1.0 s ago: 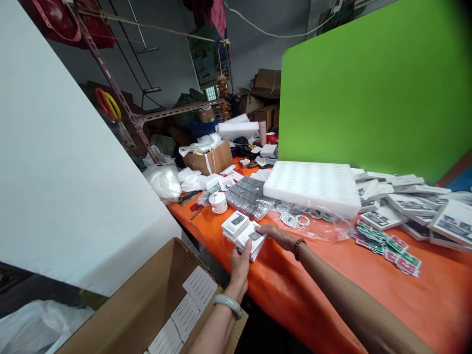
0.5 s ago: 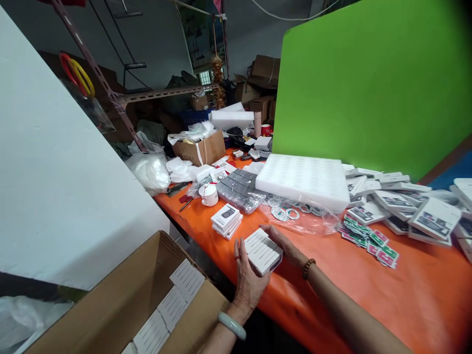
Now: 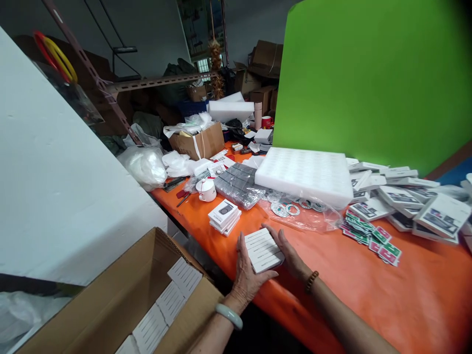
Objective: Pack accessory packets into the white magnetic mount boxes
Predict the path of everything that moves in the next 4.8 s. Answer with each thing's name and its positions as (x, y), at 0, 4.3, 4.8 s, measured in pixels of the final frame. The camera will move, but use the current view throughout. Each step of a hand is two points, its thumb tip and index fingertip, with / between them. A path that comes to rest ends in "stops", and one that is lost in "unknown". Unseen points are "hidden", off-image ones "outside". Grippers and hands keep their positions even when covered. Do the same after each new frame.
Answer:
stack of white product boxes: (224, 216) (224, 216) (235, 224)
left hand: (275, 273)/(240, 233) (215, 216)/(214, 218) unknown

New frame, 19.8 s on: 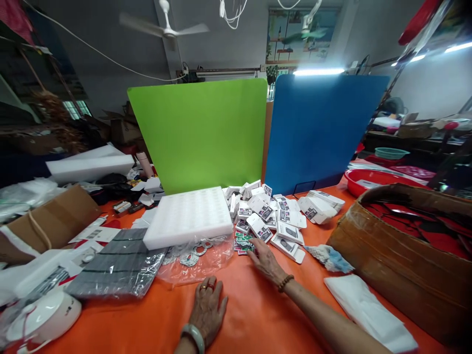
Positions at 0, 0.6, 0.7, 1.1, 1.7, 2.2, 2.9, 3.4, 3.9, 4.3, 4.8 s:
pile of green and red accessory packets: (245, 243) (250, 248) (251, 249) (255, 255) stops
left hand: (221, 296)/(221, 284) (221, 296)/(221, 283) (221, 296)/(221, 283) (221, 296)/(221, 284) (223, 296)/(222, 285) (223, 293)/(222, 283) (225, 291)/(223, 281) (225, 294)/(224, 285) (251, 339)/(239, 309) (253, 349)/(240, 316) (215, 332)/(232, 302)
right hand: (250, 249)/(247, 243) (235, 241)/(240, 237) (236, 243)/(241, 240) (236, 252)/(241, 244) (274, 313)/(273, 291) (273, 316)/(273, 293) (273, 314)/(274, 292) (275, 316)/(275, 295) (275, 321)/(275, 299) (275, 322)/(275, 300) (282, 320)/(280, 300)

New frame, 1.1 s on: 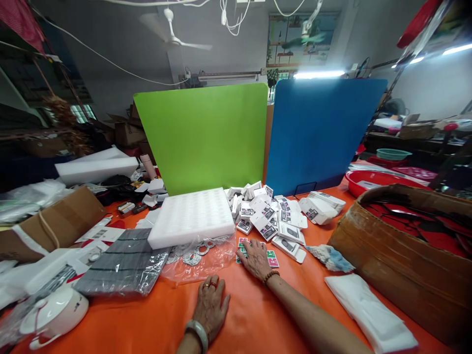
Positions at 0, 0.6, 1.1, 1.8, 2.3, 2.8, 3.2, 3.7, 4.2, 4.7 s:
left hand: (224, 294)/(223, 283) (225, 294)/(225, 284) (226, 291)/(225, 281) (227, 289)/(225, 280) (227, 292)/(226, 284) (253, 336)/(241, 307) (255, 345)/(242, 314) (218, 326)/(235, 299) (235, 319)/(271, 310) (255, 313)/(294, 309)
right hand: (238, 252)/(243, 244) (276, 311)/(274, 289) (275, 313)/(274, 291) (275, 312)/(276, 290) (276, 314)/(276, 293) (276, 318)/(277, 298) (276, 319)/(277, 299) (283, 317)/(281, 298) (280, 353)/outside (296, 352)/(281, 342)

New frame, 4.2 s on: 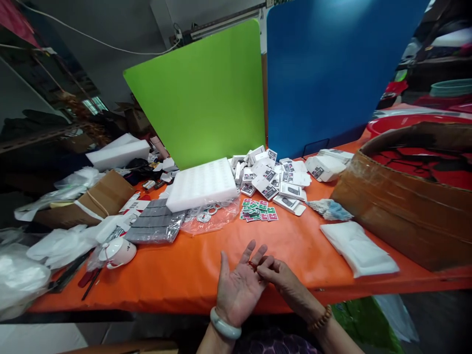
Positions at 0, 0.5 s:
left hand: (226, 249)/(254, 244) (243, 246)/(273, 242)
right hand: (258, 268)/(260, 275) (271, 267)/(263, 264)

